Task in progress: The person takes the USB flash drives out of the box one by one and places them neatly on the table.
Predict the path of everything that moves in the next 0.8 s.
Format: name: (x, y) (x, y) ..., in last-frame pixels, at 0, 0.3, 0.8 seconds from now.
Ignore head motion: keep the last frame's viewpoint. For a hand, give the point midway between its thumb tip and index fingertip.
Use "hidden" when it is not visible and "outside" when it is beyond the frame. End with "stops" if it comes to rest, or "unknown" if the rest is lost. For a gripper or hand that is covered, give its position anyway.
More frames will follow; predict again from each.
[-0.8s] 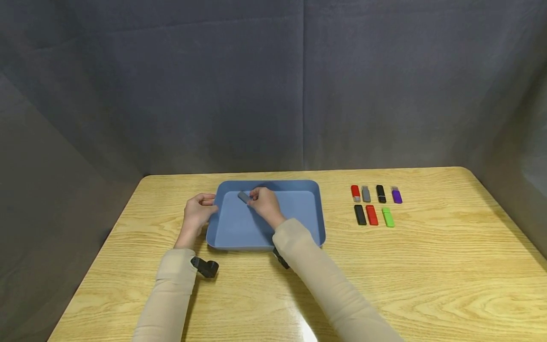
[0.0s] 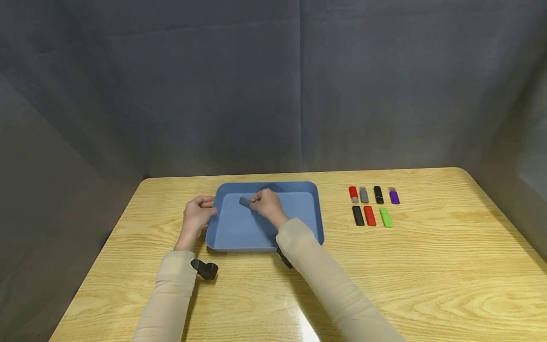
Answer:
gray USB flash drive: (246, 202) (248, 201) (261, 193)
right hand: (253, 202) (255, 201) (265, 190)

